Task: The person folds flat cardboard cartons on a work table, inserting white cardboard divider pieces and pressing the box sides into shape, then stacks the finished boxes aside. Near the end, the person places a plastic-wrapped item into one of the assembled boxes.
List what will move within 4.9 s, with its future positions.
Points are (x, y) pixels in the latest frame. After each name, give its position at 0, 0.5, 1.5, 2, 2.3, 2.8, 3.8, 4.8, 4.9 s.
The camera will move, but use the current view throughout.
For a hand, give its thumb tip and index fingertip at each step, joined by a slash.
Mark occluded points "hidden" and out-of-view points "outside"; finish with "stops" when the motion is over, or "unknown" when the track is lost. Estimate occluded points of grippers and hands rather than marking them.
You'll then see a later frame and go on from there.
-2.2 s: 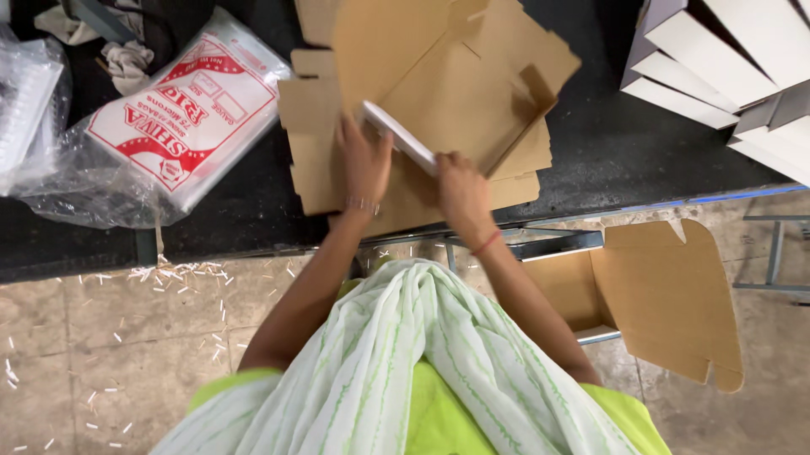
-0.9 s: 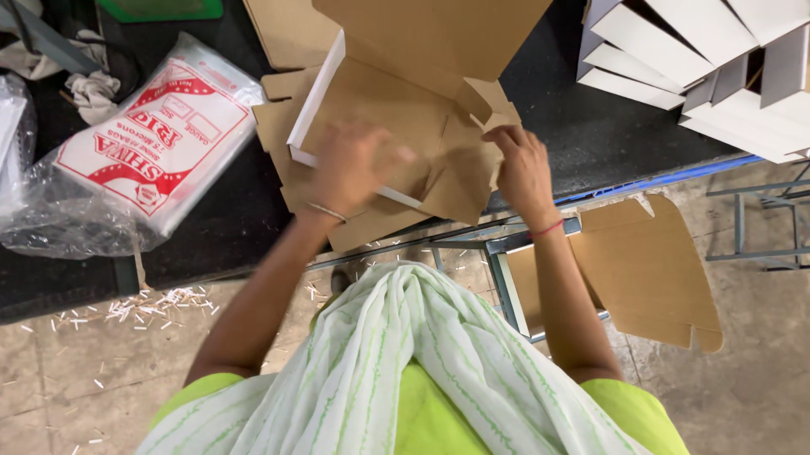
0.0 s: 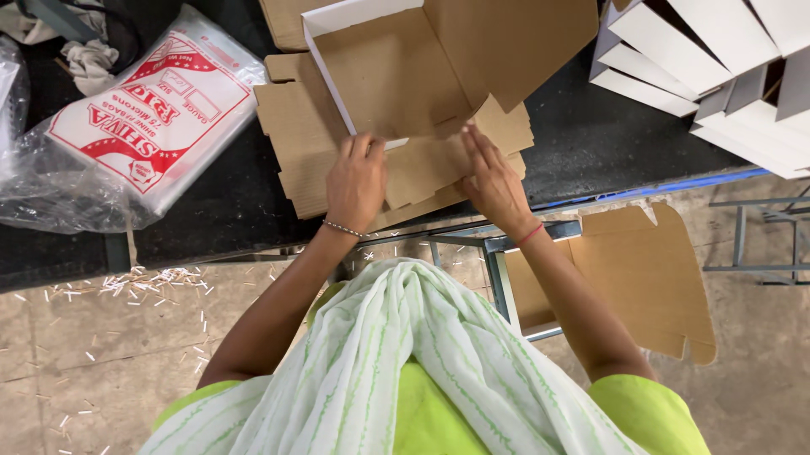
brown and white cardboard carton: (424, 70) (419, 61) (418, 54) (417, 52) (416, 53) (423, 50) (417, 46) (432, 66) (431, 75)
left hand: (385, 162)/(382, 144) (418, 209)/(386, 136) (417, 173)/(403, 151) (412, 151)/(398, 150) (412, 149)/(400, 149) (412, 154)/(401, 151) (396, 114)/(382, 84) (435, 140)/(419, 117) (446, 147)/(434, 112)
right hand: (466, 181)/(468, 128) (475, 174)/(445, 112) (484, 132)/(446, 112) (498, 125)/(446, 111) (497, 118)/(442, 113) (511, 130)/(448, 108) (456, 90)/(432, 65) (442, 143)/(445, 116) (470, 128)/(467, 112)

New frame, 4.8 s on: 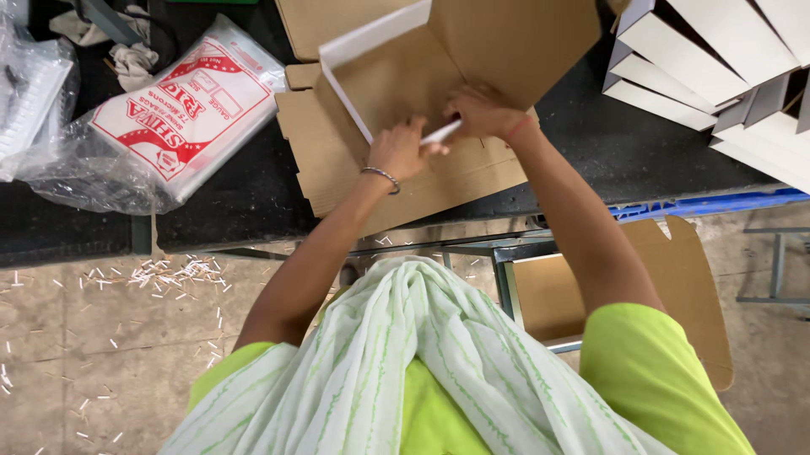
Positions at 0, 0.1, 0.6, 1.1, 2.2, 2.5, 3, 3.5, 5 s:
brown and white cardboard carton: (430, 66) (432, 77) (465, 90) (593, 272) (628, 291) stops
brown and white cardboard carton: (329, 142) (329, 142) (329, 142) (430, 88) (408, 111) (404, 111) (403, 105) (403, 93) (408, 102)
left hand: (441, 143)/(426, 120) (449, 149)/(439, 115) (308, 177)/(268, 155) (260, 128)/(252, 102) (298, 162)/(272, 135) (297, 161)/(272, 136) (296, 142)/(273, 125) (344, 151)/(328, 123) (370, 87)/(367, 57)
right hand: (448, 147)/(453, 121) (477, 134)/(475, 118) (442, 194)/(439, 182) (495, 314)/(494, 285) (394, 214)/(432, 168) (440, 200)/(442, 180) (529, 153)/(541, 141) (508, 158)/(517, 140) (452, 97)/(473, 63)

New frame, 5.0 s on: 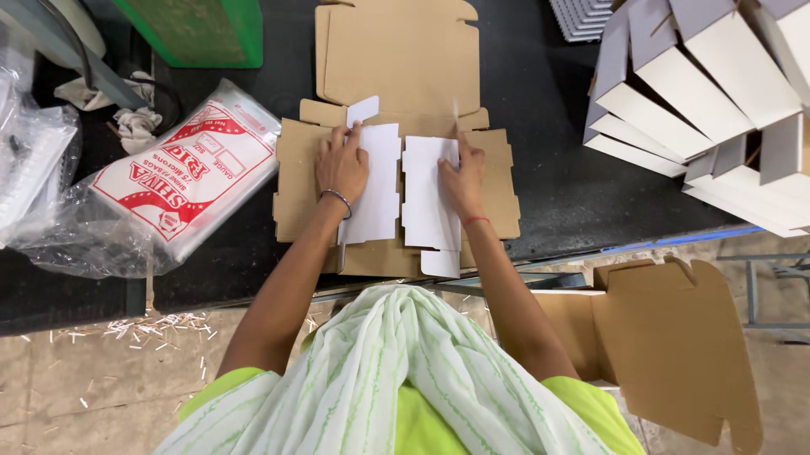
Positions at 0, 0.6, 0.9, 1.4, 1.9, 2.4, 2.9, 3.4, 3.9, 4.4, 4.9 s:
brown and white cardboard carton: (400, 164) (401, 165) (400, 166) (401, 168) (396, 172) (404, 170) (404, 157) (404, 159) (407, 163) (410, 164) (448, 149)
left hand: (361, 146)/(358, 119) (359, 95)/(360, 104) (356, 86)/(355, 97) (286, 242)/(291, 239) (375, 278)/(372, 250) (365, 250)/(360, 224) (320, 56)/(348, 69) (321, 81)/(329, 86) (359, 134)/(337, 118) (356, 155)/(328, 113) (412, 227)/(403, 210)
right hand: (440, 154)/(459, 124) (458, 110)/(450, 118) (460, 103)/(446, 119) (518, 233)/(499, 244) (434, 287)/(432, 267) (425, 259)/(408, 246) (425, 234)/(417, 228) (424, 235)/(416, 231) (400, 252)/(379, 234) (388, 249)/(396, 225) (450, 230)/(446, 212)

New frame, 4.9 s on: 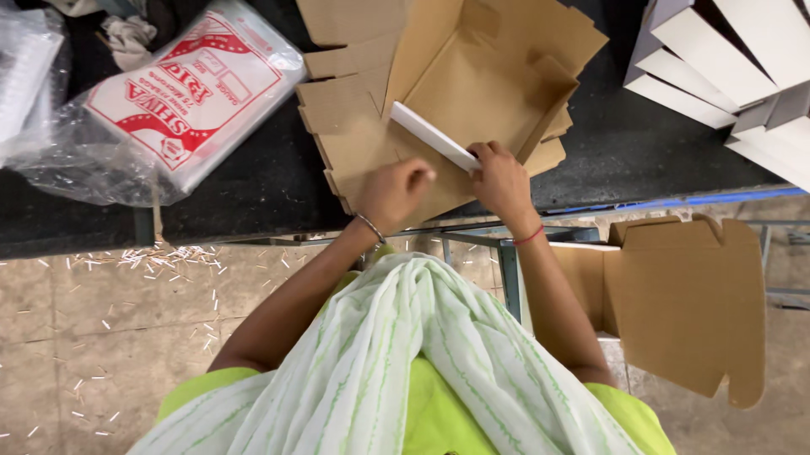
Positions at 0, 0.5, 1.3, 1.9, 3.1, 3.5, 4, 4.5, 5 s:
brown and white cardboard carton: (475, 82) (474, 84) (484, 129) (501, 109) (481, 103) (488, 109) (504, 110) (546, 142) (657, 281)
brown and white cardboard carton: (348, 126) (348, 126) (348, 126) (348, 126) (348, 126) (348, 126) (348, 126) (370, 96) (402, 95)
left hand: (430, 167)/(421, 149) (448, 159)/(431, 137) (401, 150)/(403, 116) (449, 130)/(416, 122) (446, 184)/(444, 159) (442, 183)/(427, 177) (455, 177)/(443, 147) (320, 172)/(289, 136) (259, 115)/(254, 90)
right hand: (470, 172)/(467, 153) (447, 160)/(466, 157) (556, 168)/(529, 148) (516, 184)/(510, 160) (483, 184)/(477, 146) (449, 188)/(465, 163) (490, 169)/(497, 151) (428, 215)/(431, 207) (502, 294)/(507, 282)

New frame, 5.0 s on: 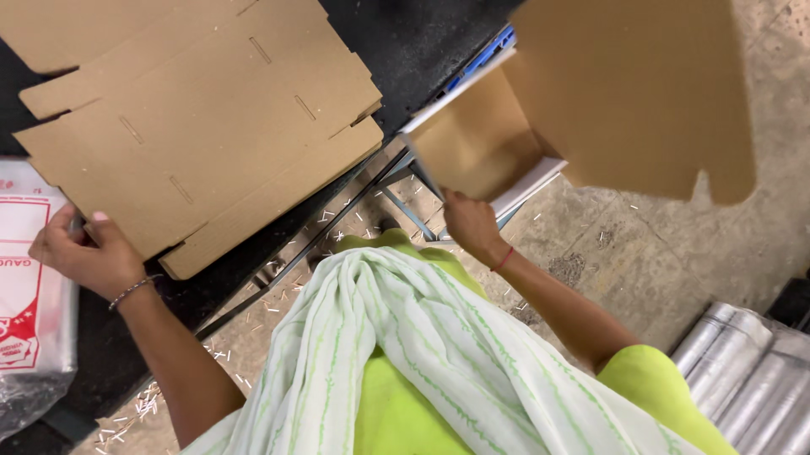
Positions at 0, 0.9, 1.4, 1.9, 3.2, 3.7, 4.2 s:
brown and white cardboard carton: (532, 120) (547, 154) stops
brown and white cardboard carton: (202, 114) (214, 124) (208, 111) (223, 104) (240, 103) (238, 100) (247, 129)
left hand: (105, 231)/(75, 215) (154, 232)/(111, 235) (158, 232)/(132, 215) (287, 185)/(235, 157) (197, 109)/(159, 86) (102, 44)/(132, 59) (91, 193)/(80, 162)
right hand: (449, 208)/(447, 195) (366, 92)/(380, 60) (383, 75)/(377, 67) (313, 157)/(310, 103) (276, 74)/(264, 27) outside/(260, 15) (376, 38)/(356, 53)

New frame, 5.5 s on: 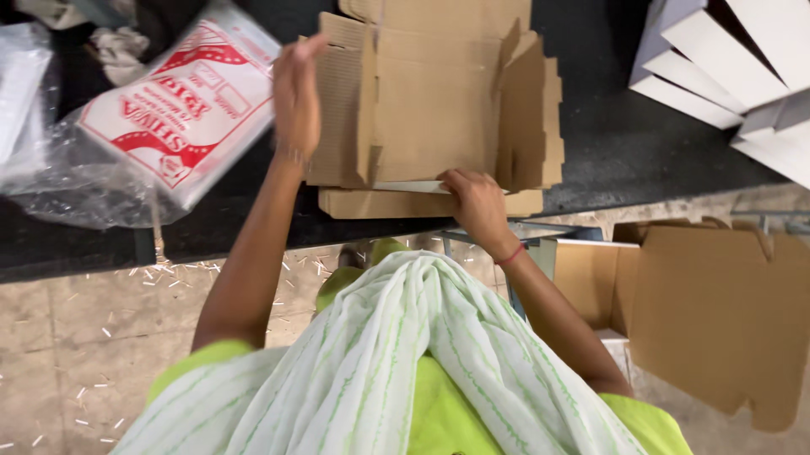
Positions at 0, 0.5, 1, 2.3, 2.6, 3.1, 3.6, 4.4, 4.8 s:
brown and white cardboard carton: (437, 101) (437, 97) (430, 98) (445, 104) (475, 94) (481, 92) (435, 80) (480, 95) (474, 94)
left hand: (311, 54)/(332, 39) outside (358, 9)/(355, 21) (390, 108)/(345, 66) (452, 176)/(442, 141) (447, 161)/(428, 141) (367, 66)/(377, 31) (461, 211)/(438, 171) (454, 203)/(445, 177)
right hand: (448, 187)/(442, 182) (447, 189)/(440, 182) (450, 189)/(441, 182) (410, 189)/(417, 160) (463, 177)/(464, 158) (454, 167)/(465, 166) (475, 165)/(463, 140) (527, 167)/(512, 141) (533, 169)/(502, 150)

